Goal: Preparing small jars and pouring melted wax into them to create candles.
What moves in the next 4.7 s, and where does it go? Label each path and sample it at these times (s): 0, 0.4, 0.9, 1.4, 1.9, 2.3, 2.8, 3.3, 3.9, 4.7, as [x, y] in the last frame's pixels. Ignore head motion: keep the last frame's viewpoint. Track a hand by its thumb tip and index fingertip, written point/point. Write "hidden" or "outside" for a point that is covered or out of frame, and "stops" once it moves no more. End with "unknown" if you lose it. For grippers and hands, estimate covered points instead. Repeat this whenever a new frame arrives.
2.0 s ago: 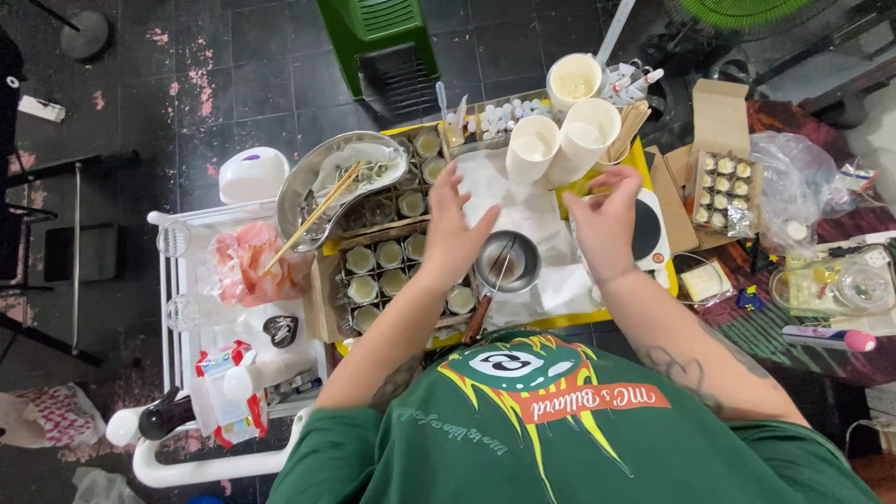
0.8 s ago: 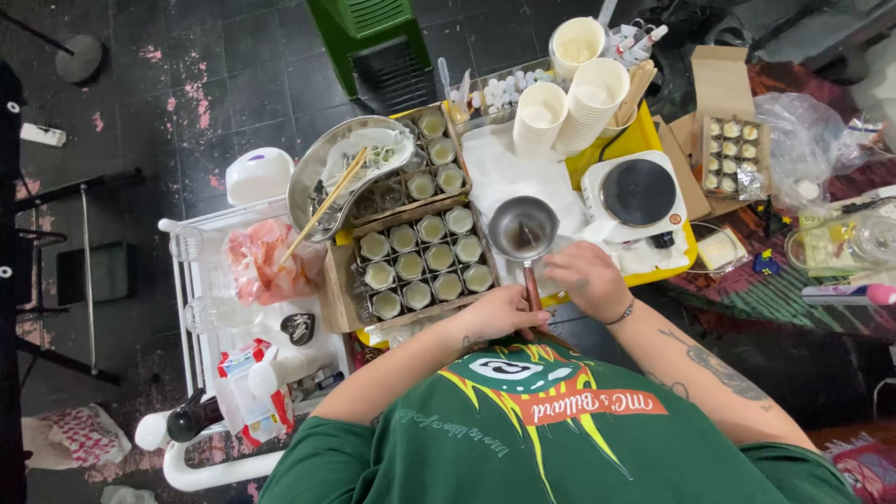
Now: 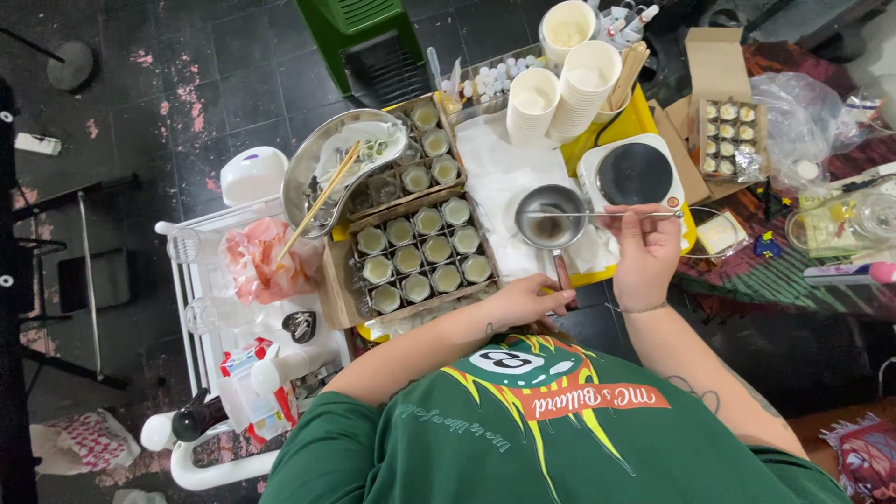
small steel saucepan with wooden handle: [550, 218] [532, 236] stops
thin metal stirring rod: [595, 214] [570, 215] [531, 213] [427, 92] [403, 93] [394, 100] [388, 91] [396, 94] [402, 85] [402, 96]
left hand: [571, 299]/[564, 299] [481, 294]/[481, 281] [448, 300]/[452, 286] [401, 305]/[405, 296] [388, 307]/[391, 298] stops
right hand: [629, 214]/[635, 210] [575, 211]/[582, 209] [531, 214]/[532, 210] [415, 98]/[416, 100] [398, 98]/[397, 100] [389, 106]/[390, 109] [380, 92]/[380, 94] [391, 100]/[394, 104] [395, 86]/[396, 89] [396, 100]/[397, 101]

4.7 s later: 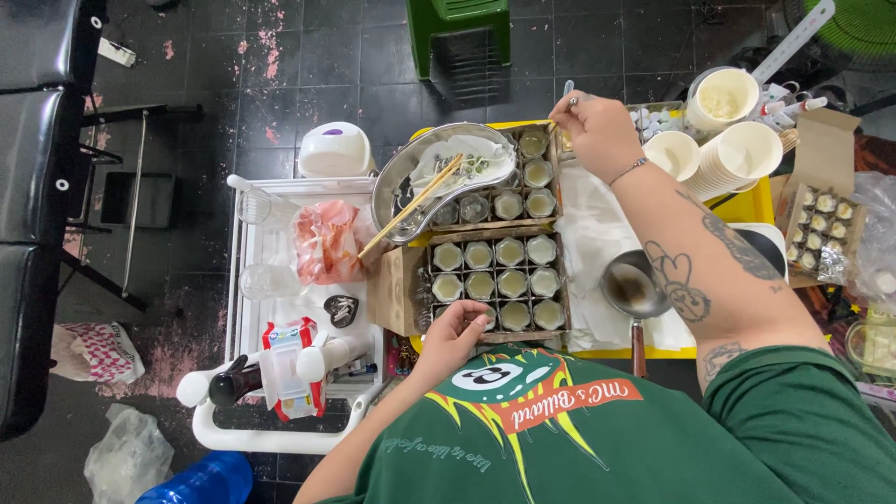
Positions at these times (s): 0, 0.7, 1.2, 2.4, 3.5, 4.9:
thin metal stirring rod: [563, 113] [562, 114] [544, 126] [597, 120] [565, 144] [553, 157]
right hand: [558, 117]/[557, 118] [563, 114]/[559, 115] [554, 132]/[542, 133] [592, 120]/[588, 124] [566, 146]/[561, 147] [555, 165]/[547, 164]

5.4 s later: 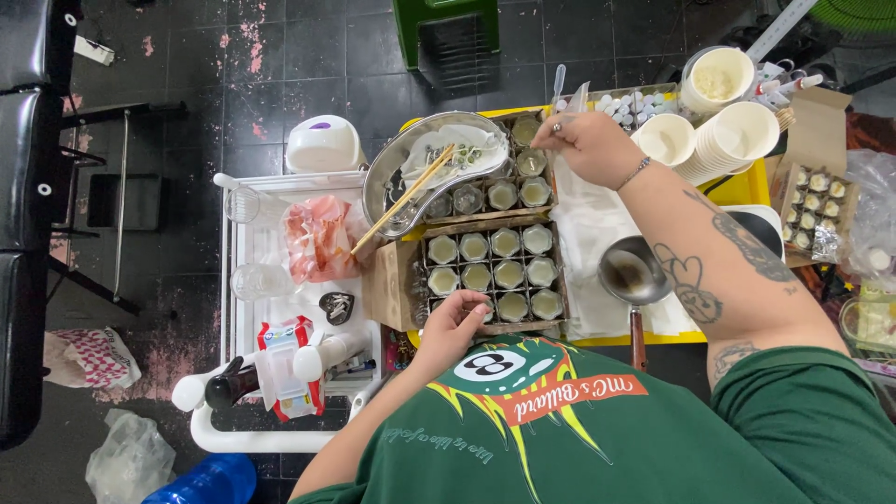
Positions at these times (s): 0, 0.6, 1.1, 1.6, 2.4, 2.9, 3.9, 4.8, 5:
thin metal stirring rod: [547, 137] [559, 131] [560, 134] [551, 133] [573, 142] [576, 168] [555, 172] stops
right hand: [551, 143]/[540, 142] [571, 137]/[557, 140] [559, 141]/[552, 142] [552, 138]/[547, 139] [569, 144]/[565, 144] [571, 169]/[567, 172] [556, 175]/[549, 175] [553, 185]/[540, 185] [559, 183]/[547, 185]

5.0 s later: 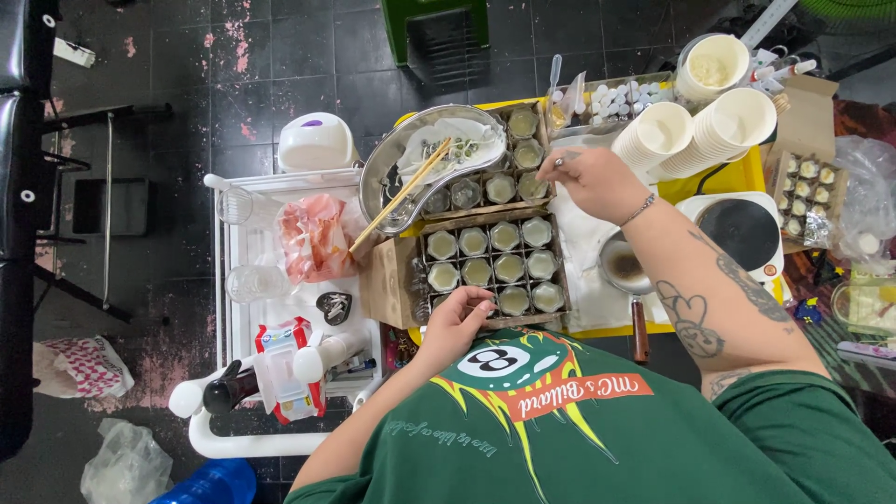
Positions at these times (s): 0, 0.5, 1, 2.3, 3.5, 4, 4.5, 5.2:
thin metal stirring rod: [549, 171] [554, 165] [573, 167] [575, 163] [514, 158] [516, 164] [516, 166] [530, 157]
right hand: [557, 177]/[544, 179] [563, 172]/[550, 171] [570, 171]/[565, 171] [582, 167]/[570, 168] [522, 165]/[511, 163] [522, 171]/[514, 171] [530, 175]/[515, 174] [533, 163]/[526, 166]

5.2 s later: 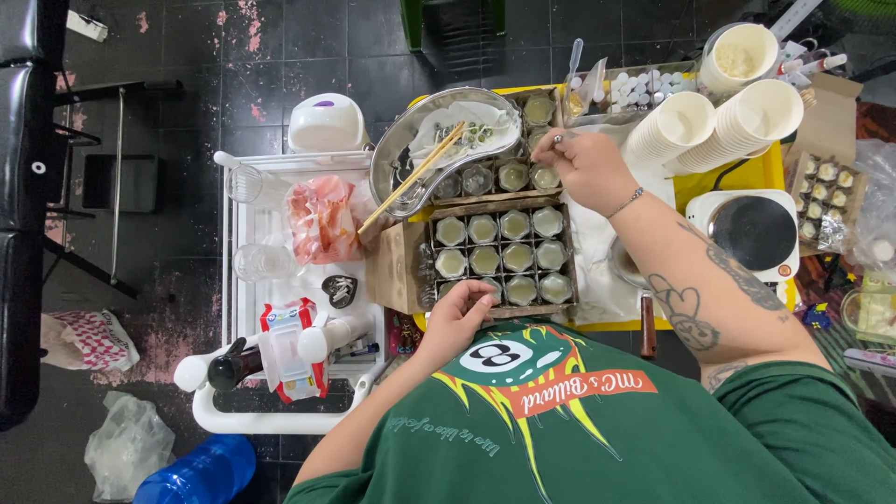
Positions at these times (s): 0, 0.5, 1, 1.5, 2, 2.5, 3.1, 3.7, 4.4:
thin metal stirring rod: [545, 150] [527, 158] [534, 157] [539, 155] [542, 151] [544, 143] [556, 146] [568, 165] [602, 161]
left hand: [487, 299]/[492, 290] [487, 299]/[491, 291] [487, 300]/[490, 293] [486, 299]/[490, 292] [487, 301]/[489, 290] [486, 300]/[488, 292] [500, 252]/[494, 224] [524, 238]/[497, 180] [527, 239]/[501, 181]
right hand: [548, 157]/[540, 158] [534, 164]/[522, 167] [551, 165]/[530, 162] [546, 163]/[534, 164] [546, 157]/[535, 153] [549, 148]/[537, 145] [560, 149]/[547, 144] [566, 167]/[559, 163] [592, 163]/[586, 161]

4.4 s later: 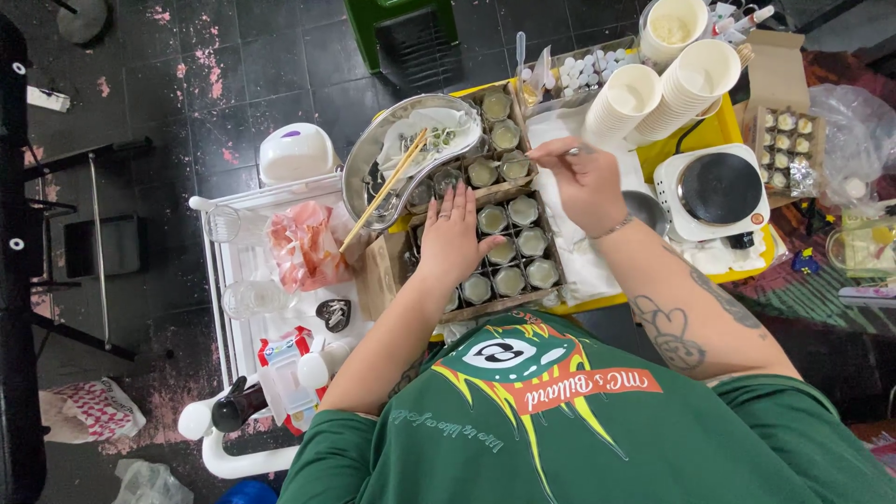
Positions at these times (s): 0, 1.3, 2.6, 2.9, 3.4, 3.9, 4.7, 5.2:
thin metal stirring rod: [552, 155] [556, 184] [555, 188] [537, 189] [527, 195] [529, 204] [548, 211] [563, 197]
left hand: [501, 240]/[467, 189] [505, 247]/[485, 193] stops
right hand: [543, 158]/[537, 158] [564, 190]/[551, 188] [562, 193]/[551, 194] [547, 195]/[532, 194] [533, 199]/[523, 198] [539, 212]/[524, 210] [557, 215]/[543, 212] [563, 201]/[556, 200]

